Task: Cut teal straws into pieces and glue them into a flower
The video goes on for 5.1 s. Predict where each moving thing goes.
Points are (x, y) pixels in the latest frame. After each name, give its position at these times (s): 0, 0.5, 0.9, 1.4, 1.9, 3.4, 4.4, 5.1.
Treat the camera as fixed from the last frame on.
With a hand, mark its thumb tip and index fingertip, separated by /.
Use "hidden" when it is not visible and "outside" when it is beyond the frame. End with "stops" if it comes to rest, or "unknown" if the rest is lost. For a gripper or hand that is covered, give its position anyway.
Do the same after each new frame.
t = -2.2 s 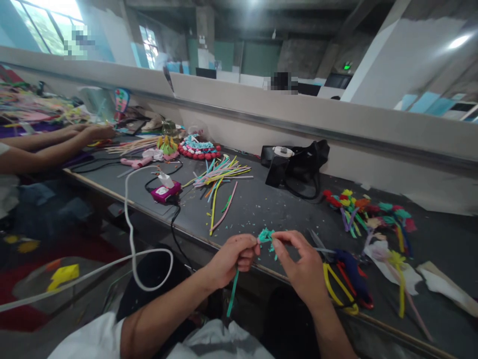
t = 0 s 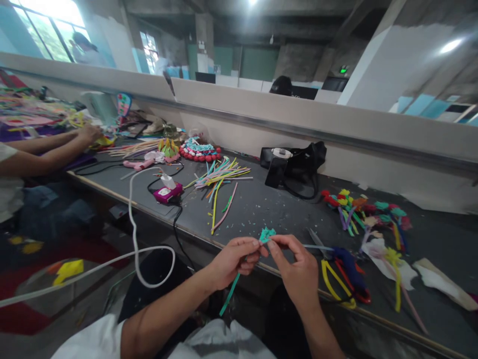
teal straw flower with stem: (263, 240) (264, 242) (263, 242) (255, 236) (254, 233) (264, 241) stops
small teal straw piece: hidden hidden hidden (275, 254) (276, 249) (271, 243) hidden hidden
left hand: (260, 243)/(264, 257) (261, 246)/(261, 261) (261, 245)/(264, 259) (254, 239)/(256, 250) (253, 236)/(254, 245) (264, 243)/(261, 250) stops
right hand: (272, 243)/(270, 243) (272, 244)/(271, 251) (271, 243)/(269, 248) (285, 247)/(283, 249) (277, 251)/(276, 253) (276, 240)/(274, 243) (277, 242)/(275, 231) (273, 244)/(271, 245)

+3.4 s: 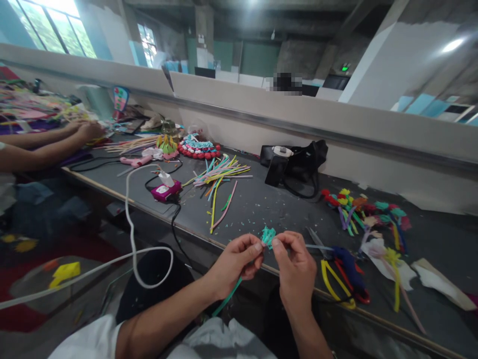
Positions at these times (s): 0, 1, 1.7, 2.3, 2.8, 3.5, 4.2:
teal straw flower with stem: (264, 241) (264, 242) (265, 242) (262, 240) (259, 236) (258, 234) (255, 231)
blue hot glue gun: (348, 267) (348, 267) (348, 267) (348, 267) (348, 267) (346, 259) (397, 275)
left hand: (264, 244)/(261, 251) (263, 243)/(261, 251) (265, 246)/(261, 253) (260, 240)/(263, 252) (259, 239)/(259, 248) (256, 238)/(257, 248) (256, 235)/(256, 243)
right hand: (276, 241)/(274, 244) (278, 243)/(276, 231) (274, 245)/(272, 245) (290, 246)/(288, 238) (308, 254)/(309, 247) (339, 260)/(355, 260) (373, 278)/(367, 272)

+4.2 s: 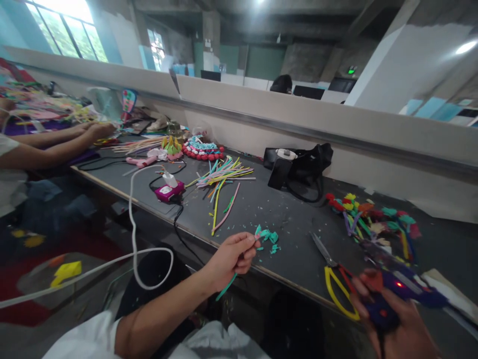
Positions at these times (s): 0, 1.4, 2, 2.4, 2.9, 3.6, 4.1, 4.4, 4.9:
blue hot glue gun: (407, 287) (300, 274) (300, 275) (322, 281) (341, 267) (334, 271) stops
small teal straw piece: hidden hidden hidden hidden hidden hidden (272, 240) (280, 250) (267, 244)
right hand: (381, 289)/(374, 282) (288, 291)/(292, 278) (286, 291)/(292, 275) (308, 292)/(305, 283) (332, 266)/(350, 272) (269, 250)/(263, 245) (275, 243)/(272, 238) (284, 250)/(283, 243) (272, 245)/(271, 244)

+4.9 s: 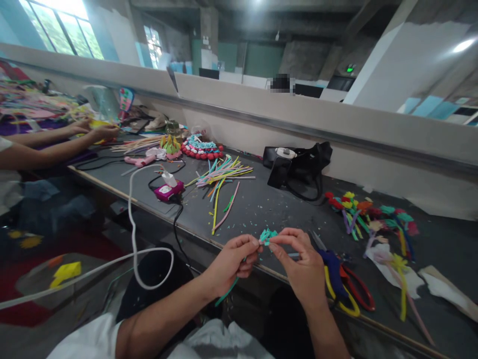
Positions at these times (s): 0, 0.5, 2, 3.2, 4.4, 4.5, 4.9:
teal straw flower with stem: (262, 240) (264, 242) (270, 250) outside outside outside outside
left hand: (261, 242)/(260, 251) (264, 243)/(261, 253) (268, 255)/(268, 256) outside outside outside outside
right hand: (273, 243)/(271, 243) (273, 243)/(273, 243) (291, 268)/(290, 255) outside outside outside outside

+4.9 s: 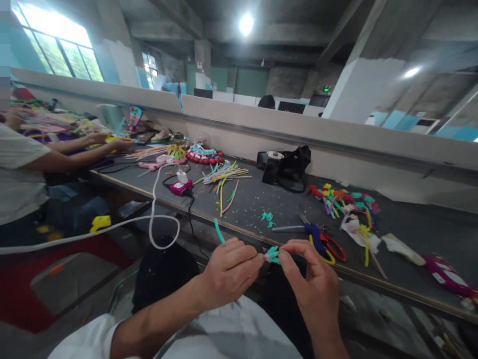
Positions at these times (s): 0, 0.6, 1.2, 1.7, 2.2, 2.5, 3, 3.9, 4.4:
teal straw flower with stem: (270, 256) (271, 256) (260, 238) (265, 244) (264, 244) (257, 231) (248, 228) (217, 203) (269, 248)
left hand: (258, 264)/(267, 263) (258, 265)/(266, 263) (256, 244)/(256, 250) (261, 247)/(259, 258) (261, 247)/(259, 257) (255, 237)/(260, 245) (247, 233)/(251, 240) (222, 211)/(223, 213) (267, 250)/(270, 258)
right hand: (284, 254)/(283, 254) (285, 253)/(285, 258) (282, 254)/(281, 246) (279, 251)/(279, 246) (278, 249)/(279, 245) (274, 251)/(276, 237) (251, 267)/(251, 271) (289, 301)/(288, 293) (264, 271)/(252, 275)

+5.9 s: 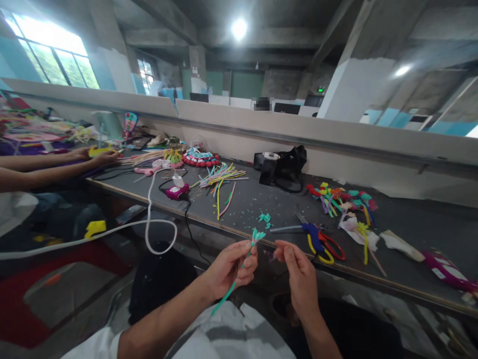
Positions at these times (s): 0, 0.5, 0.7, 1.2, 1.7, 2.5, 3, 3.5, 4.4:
teal straw flower with stem: (255, 239) (243, 220) (252, 223) (237, 208) (270, 215) (264, 211) (263, 217) (238, 231) (243, 235)
blue hot glue gun: (314, 235) (314, 235) (314, 235) (314, 235) (314, 235) (314, 235) (314, 235) (314, 235) (325, 229)
left hand: (251, 246)/(254, 255) (245, 225)/(247, 231) (253, 227)/(254, 232) (239, 211)/(237, 220) (268, 218)/(268, 226) (262, 213)/(263, 216) (263, 223)/(263, 228) (237, 233)/(235, 243) (240, 239)/(239, 248)
right hand: (286, 248)/(279, 244) (264, 248)/(257, 254) (248, 246)/(246, 254) (259, 292)/(257, 283) (241, 259)/(238, 255) (235, 287)/(232, 268) (239, 287)/(235, 268) unknown

